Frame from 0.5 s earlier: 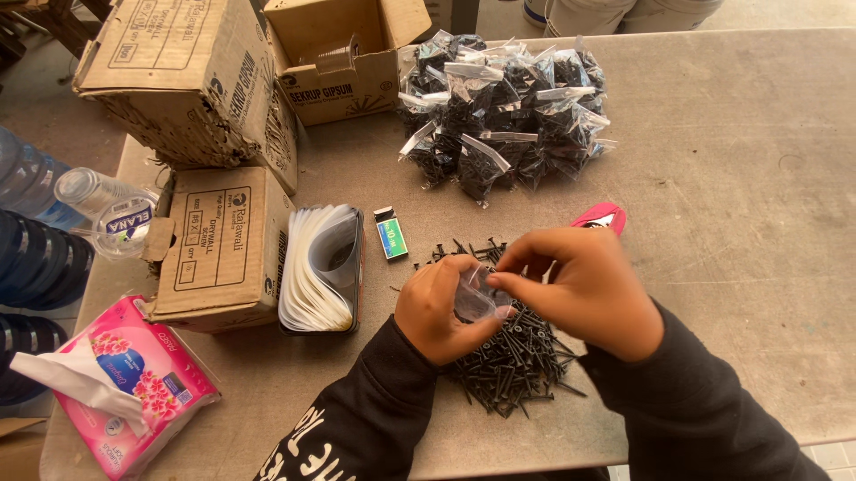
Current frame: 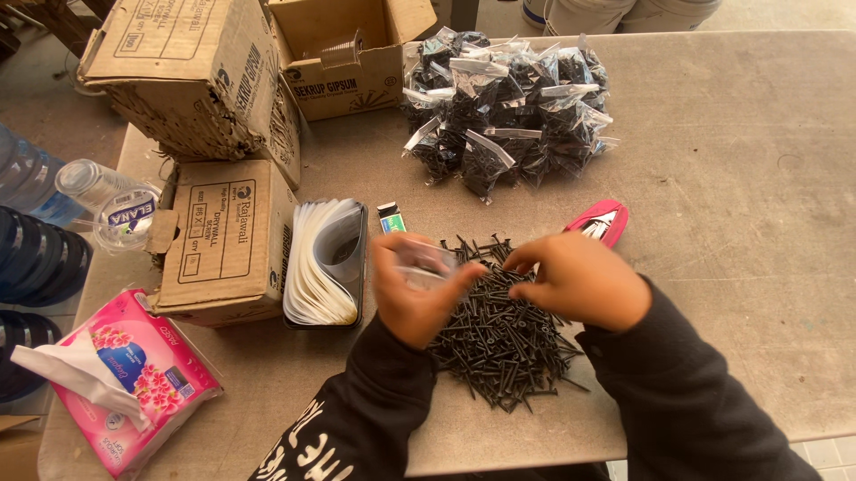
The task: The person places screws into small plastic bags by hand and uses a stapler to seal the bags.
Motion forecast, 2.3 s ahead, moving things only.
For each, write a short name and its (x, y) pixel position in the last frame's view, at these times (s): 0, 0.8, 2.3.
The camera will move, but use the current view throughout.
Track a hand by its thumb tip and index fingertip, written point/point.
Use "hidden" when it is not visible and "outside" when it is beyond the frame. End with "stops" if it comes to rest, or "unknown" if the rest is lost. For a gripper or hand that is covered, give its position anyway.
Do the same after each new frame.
small clear plastic bag: (425, 266) (455, 264) (475, 275)
left hand: (480, 272)/(426, 246) (485, 284)/(457, 232) (505, 302)/(488, 252)
right hand: (514, 287)/(509, 274) (529, 303)/(518, 301) (529, 293)/(525, 281)

